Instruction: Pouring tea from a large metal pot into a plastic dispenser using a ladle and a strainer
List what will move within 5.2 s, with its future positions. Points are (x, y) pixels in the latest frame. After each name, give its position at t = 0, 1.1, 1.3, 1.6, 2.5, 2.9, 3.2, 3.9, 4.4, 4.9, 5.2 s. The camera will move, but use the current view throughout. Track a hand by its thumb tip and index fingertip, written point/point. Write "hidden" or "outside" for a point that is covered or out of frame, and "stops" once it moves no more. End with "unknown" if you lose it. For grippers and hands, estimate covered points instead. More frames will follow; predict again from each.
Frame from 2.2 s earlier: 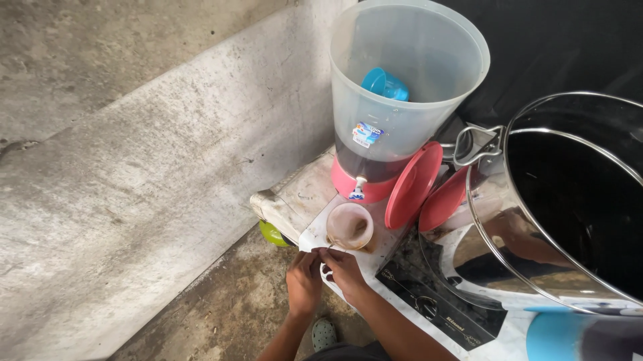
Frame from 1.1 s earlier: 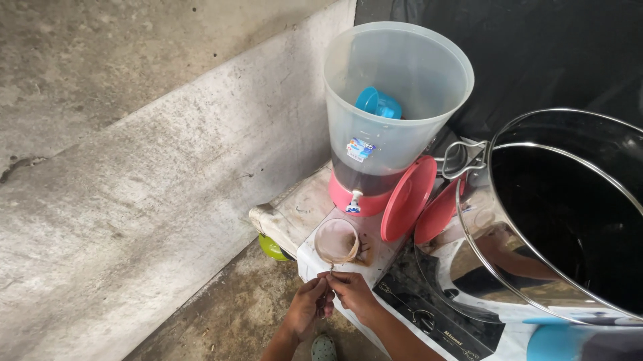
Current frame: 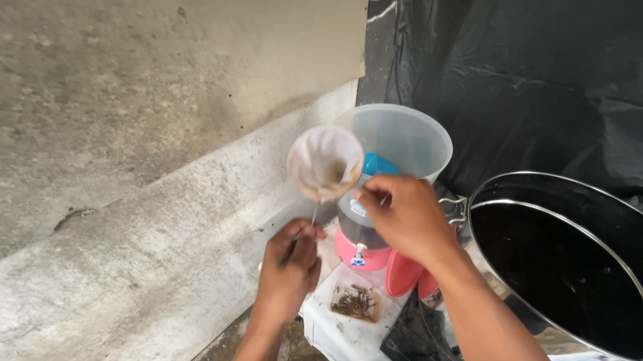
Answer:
white cloth strainer with wire handle: (325, 167) (360, 123) (369, 127) (377, 129) (385, 151) (389, 142) (386, 146) (376, 158) stops
blue plastic ladle: (380, 165) (387, 171) (393, 165) (411, 147) (493, 99) (595, 174) (561, 239) (505, 262) (480, 261) (475, 266) (475, 266)
left hand: (311, 229)/(321, 242) (346, 165)/(360, 174) (354, 169)/(368, 178) (365, 171)/(378, 179) (357, 182)/(370, 190) (360, 167)/(364, 179) (359, 169)/(360, 178) (347, 179)/(347, 187) stops
right hand: (358, 192)/(362, 208) (434, 167)/(436, 164) (447, 161)/(449, 154) (467, 165)/(465, 171) (613, 169)/(585, 173) outside outside (592, 268)/(601, 278) (564, 271)/(570, 275) (555, 280)/(562, 282) (554, 279)/(561, 285)

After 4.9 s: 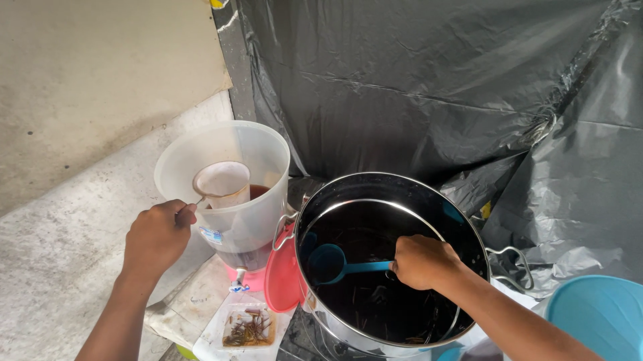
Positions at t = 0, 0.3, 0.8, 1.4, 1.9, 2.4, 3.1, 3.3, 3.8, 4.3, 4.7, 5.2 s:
white cloth strainer with wire handle: (222, 183) (222, 183) (223, 183) (217, 180) (213, 177) (211, 175) (222, 176) (220, 173) (224, 173) (226, 173) (226, 178) (226, 181)
blue plastic ladle: (342, 266) (342, 265) (345, 266) (357, 265) (392, 246) (394, 222) (389, 202) (389, 182) (303, 139) (259, 135) (258, 139) (249, 141)
left hand: (186, 212)/(191, 220) (185, 210)/(189, 220) (185, 209)/(190, 222) (178, 207)/(185, 226) (174, 203)/(183, 225) (174, 202)/(185, 223) (187, 206)/(197, 220) (187, 204)/(196, 211) (195, 203)/(202, 208) (203, 200)/(198, 212) stops
right hand: (392, 267)/(402, 266) (393, 266)/(402, 268) (394, 268)/(405, 270) (407, 251)/(425, 265) (465, 220)/(496, 241) (496, 199)/(529, 227) (507, 195)/(516, 223) (520, 166)/(531, 199) (403, 112)/(417, 141) (327, 128)/(342, 152) (325, 145)/(342, 143) (322, 157)/(338, 154)

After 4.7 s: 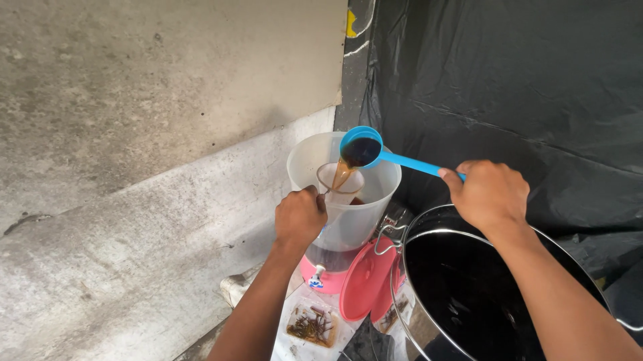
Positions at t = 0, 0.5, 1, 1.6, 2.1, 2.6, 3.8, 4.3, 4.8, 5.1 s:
white cloth strainer with wire handle: (340, 182) (340, 184) (340, 183) (340, 177) stops
blue plastic ladle: (380, 153) (373, 153) (374, 153) (370, 146) (370, 143) (368, 143) (491, 276) (468, 285) (470, 286) (475, 291)
left hand: (318, 198)/(311, 207) (319, 200)/(314, 207) (319, 199)/(314, 208) (317, 194)/(312, 203) (317, 187)/(312, 196) (316, 186)/(312, 194) (312, 191)/(309, 201) (309, 195)/(308, 201) stops
right hand: (445, 171)/(458, 173) (440, 181)/(453, 182) (440, 188)/(454, 186) (439, 188)/(453, 185) (442, 190)/(456, 186) (448, 191)/(452, 182) (627, 292)/outside (550, 302)/(546, 312) (540, 308)/(534, 321) (542, 310)/(536, 323)

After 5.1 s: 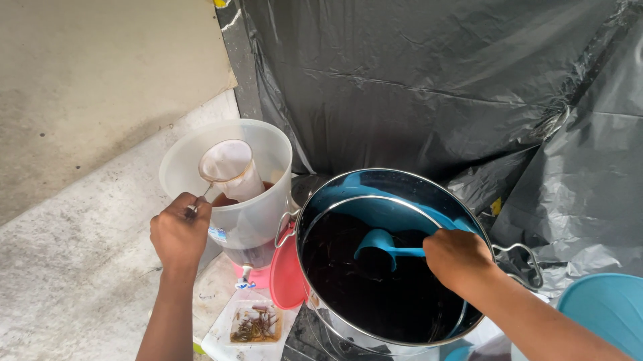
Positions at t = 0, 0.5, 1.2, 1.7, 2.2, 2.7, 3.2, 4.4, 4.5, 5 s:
blue plastic ladle: (389, 251) (386, 257) (378, 248) (379, 223) (387, 239) (386, 220) (389, 230) (421, 181) (420, 167) (318, 128)
left hand: (198, 206)/(202, 211) (197, 206)/(204, 211) (199, 204)/(201, 216) (199, 205)/(202, 216) (199, 206)/(203, 215) (200, 205)/(205, 213) (201, 205)/(205, 212) (207, 203)/(212, 208) (207, 202)/(212, 205) (214, 200)/(214, 209)
right hand: (444, 252)/(443, 264) (436, 254)/(439, 263) (437, 228)/(464, 256) (462, 218)/(482, 243) (466, 226)/(484, 249) (474, 214)/(486, 239) (470, 219)/(484, 244) (536, 202)/(548, 203) (530, 196)/(543, 198) (413, 131)/(435, 140)

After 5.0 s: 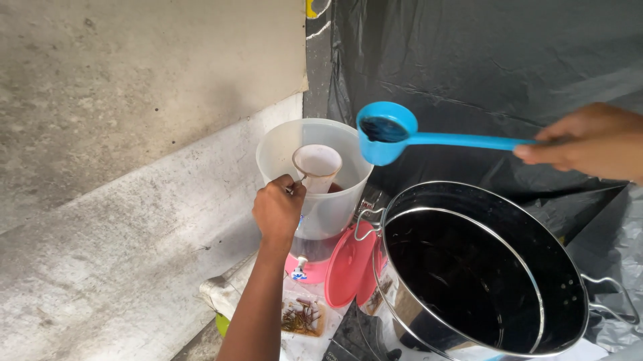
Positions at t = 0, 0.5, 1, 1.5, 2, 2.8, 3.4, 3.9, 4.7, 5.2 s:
blue plastic ladle: (410, 136) (363, 125) (359, 125) (358, 129) (355, 129) (352, 130) (349, 132) (347, 132) (343, 135) (338, 127)
right hand: (514, 150)/(531, 162) (426, 142)/(440, 144) (422, 151)/(429, 158) (417, 157)/(427, 165) (413, 161)/(425, 163) (414, 163)/(425, 161) (412, 166)/(423, 162) (411, 167)/(421, 159) (411, 178)/(421, 168) (415, 180)/(419, 169)

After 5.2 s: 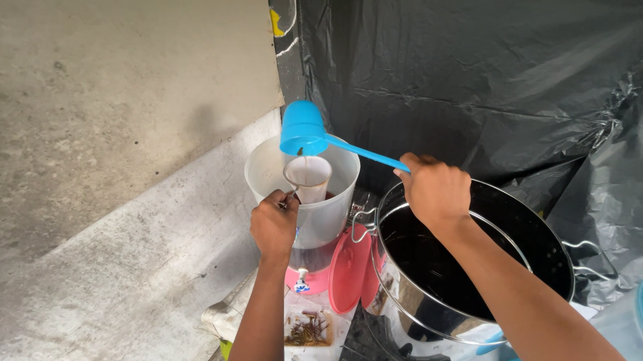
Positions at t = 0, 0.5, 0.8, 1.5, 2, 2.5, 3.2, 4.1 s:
blue plastic ladle: (323, 136) (339, 133) (376, 133) (467, 232) (450, 254) (441, 253) (442, 256) (451, 265)
left hand: (289, 202)/(291, 204) (289, 202)/(291, 204) (287, 201)/(289, 210) (286, 202)/(287, 208) (281, 203)/(282, 209) stops
right hand: (403, 177)/(406, 166) (406, 180)/(408, 171) (458, 173)/(461, 165) (572, 232)/(586, 240) (505, 259)/(503, 262) (484, 270)/(482, 269) (491, 277)/(488, 279) (514, 265)/(504, 273)

